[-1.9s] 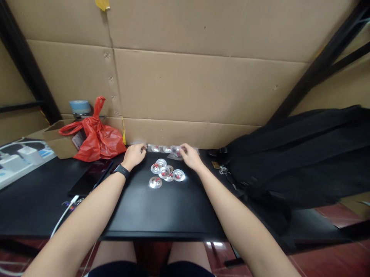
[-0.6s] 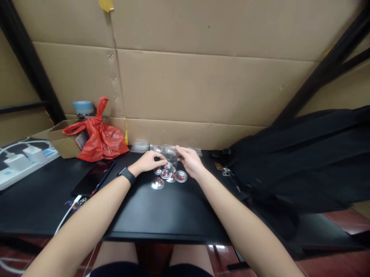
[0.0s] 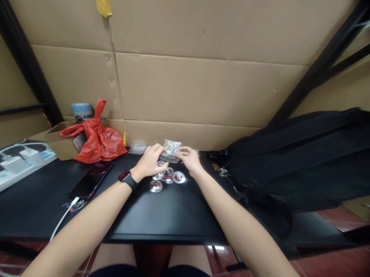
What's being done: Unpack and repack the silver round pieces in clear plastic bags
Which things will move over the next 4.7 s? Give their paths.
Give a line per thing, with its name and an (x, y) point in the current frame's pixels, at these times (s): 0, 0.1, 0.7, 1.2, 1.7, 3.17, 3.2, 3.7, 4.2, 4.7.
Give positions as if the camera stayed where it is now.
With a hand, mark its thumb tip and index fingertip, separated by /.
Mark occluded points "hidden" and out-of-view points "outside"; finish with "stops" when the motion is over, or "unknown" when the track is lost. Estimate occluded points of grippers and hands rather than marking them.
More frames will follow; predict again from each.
clear plastic bag: (171, 150) (169, 150) (141, 147) (141, 146) (138, 149) (138, 149) (138, 149) hidden hidden hidden
clear plastic bag: (154, 150) (154, 150) (154, 150) (154, 150) (154, 150) (172, 158) (172, 158) (163, 149) (161, 153) (173, 152)
silver round piece: (156, 150) (156, 150) (156, 150) (156, 150) (156, 150) (170, 161) (170, 161) (165, 172) stops
left hand: (166, 162)/(167, 155) (168, 167)/(171, 159) (139, 153)/(142, 152) (147, 154)/(150, 150) (156, 159)/(159, 151) (169, 153)/(174, 152) (169, 153)/(173, 152) (159, 143)/(161, 141) (158, 147)/(159, 144) (163, 153)/(163, 148)
right hand: (174, 154)/(178, 151) (172, 155)/(175, 150) (176, 153)/(176, 150) (176, 152)/(177, 151) (176, 155)/(175, 155) (167, 171)/(167, 165) (167, 171)/(167, 164) (166, 169)/(166, 165) (167, 158)/(168, 158) (175, 151)/(177, 154)

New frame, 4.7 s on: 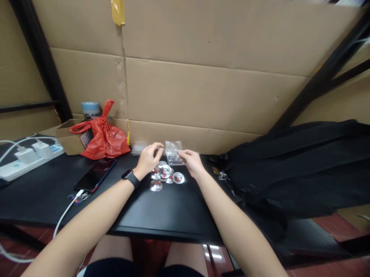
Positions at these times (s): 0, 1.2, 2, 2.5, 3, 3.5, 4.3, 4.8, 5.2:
clear plastic bag: (174, 152) (140, 146) (142, 148) stops
clear plastic bag: hidden (169, 156) (174, 156) (175, 154) (169, 165) (168, 164) (168, 160) (170, 155) (171, 154)
silver round piece: hidden (169, 156) (175, 156) (175, 153) (171, 166) (170, 164) (168, 167) (164, 173) hidden
left hand: (165, 153)/(165, 148) (145, 155)/(144, 153) (149, 153)/(147, 152) (149, 151)/(147, 151) (151, 154)/(149, 155) (167, 163)/(168, 155) (168, 159)/(167, 158) (166, 153)/(164, 148) (168, 158)/(168, 152)
right hand: (176, 152)/(178, 155) (171, 158)/(169, 157) (177, 157)/(175, 156) (178, 151)/(178, 153) (171, 159)/(170, 158) (172, 157)/(170, 156) (173, 156)/(174, 150) (178, 151)/(182, 144) (173, 159)/(173, 155)

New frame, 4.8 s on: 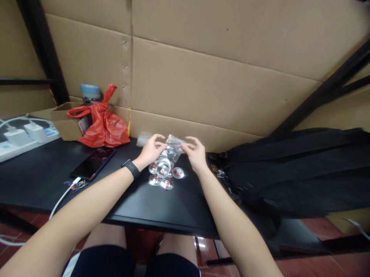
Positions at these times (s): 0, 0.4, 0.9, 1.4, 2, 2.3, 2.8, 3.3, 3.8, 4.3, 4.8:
clear plastic bag: (173, 148) (174, 147) (175, 146) (152, 137) (146, 137) stops
clear plastic bag: (181, 148) (181, 148) (181, 148) (181, 148) (181, 148) (181, 148) (181, 149) (178, 154) (172, 147) (170, 155) (177, 150)
silver round piece: hidden hidden hidden (181, 149) (181, 149) (181, 148) (181, 149) (178, 154) (173, 147) (168, 161) (168, 173)
left hand: (168, 146)/(166, 141) (171, 152)/(171, 145) (172, 157)/(174, 156) (147, 148)/(151, 150) (142, 141)/(144, 141) (149, 147)/(149, 145) (151, 149)/(150, 147) (150, 148)/(151, 143) stops
right hand: (181, 145)/(185, 139) (175, 153)/(175, 149) (175, 152)/(175, 139) (182, 144)/(186, 135) (182, 147)/(186, 137) (184, 150)/(185, 143) (183, 156)/(179, 149) (181, 158)/(177, 153) (176, 146)/(178, 149) (174, 147)/(174, 152) (187, 140)/(186, 143)

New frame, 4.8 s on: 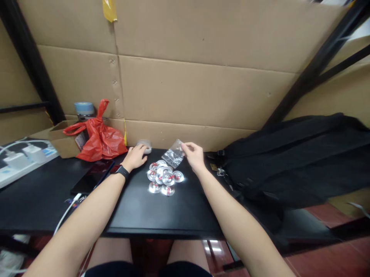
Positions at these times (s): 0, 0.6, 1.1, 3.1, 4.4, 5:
clear plastic bag: (174, 155) (176, 153) (172, 152) (145, 145) stops
left hand: (146, 156)/(150, 149) (168, 168)/(178, 156) (170, 160)/(171, 161) (146, 156)/(146, 154) (168, 165)/(169, 155) (169, 157)/(169, 153)
right hand: (182, 144)/(182, 147) (178, 146)/(178, 145) (174, 155)/(175, 141) unknown

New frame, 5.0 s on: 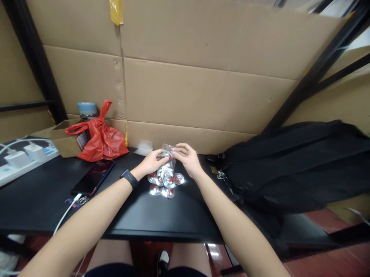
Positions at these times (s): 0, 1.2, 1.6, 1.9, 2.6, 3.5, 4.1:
clear plastic bag: (168, 155) (168, 152) (167, 157) (171, 155) (148, 146) (147, 148) (143, 151)
silver round piece: (166, 155) (168, 152) (168, 157) (164, 165) stops
left hand: (170, 159)/(170, 155) (165, 152)/(161, 144) (168, 158)/(170, 152) (166, 164)/(171, 148) (145, 152)/(149, 153) (144, 148)/(144, 153) outside
right hand: (173, 154)/(176, 148) (174, 152)/(179, 145) (171, 159)/(169, 151) (175, 158)/(175, 146) (179, 151)/(178, 149) (182, 149)/(179, 157) (173, 216)/(157, 238)

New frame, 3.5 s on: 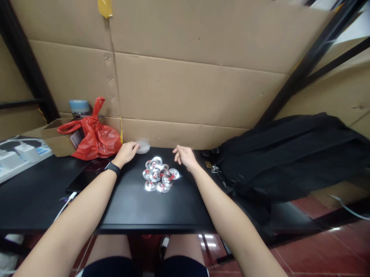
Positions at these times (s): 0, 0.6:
left hand: (139, 145)/(139, 150) outside
right hand: (176, 145)/(174, 153) (165, 209)/(150, 230)

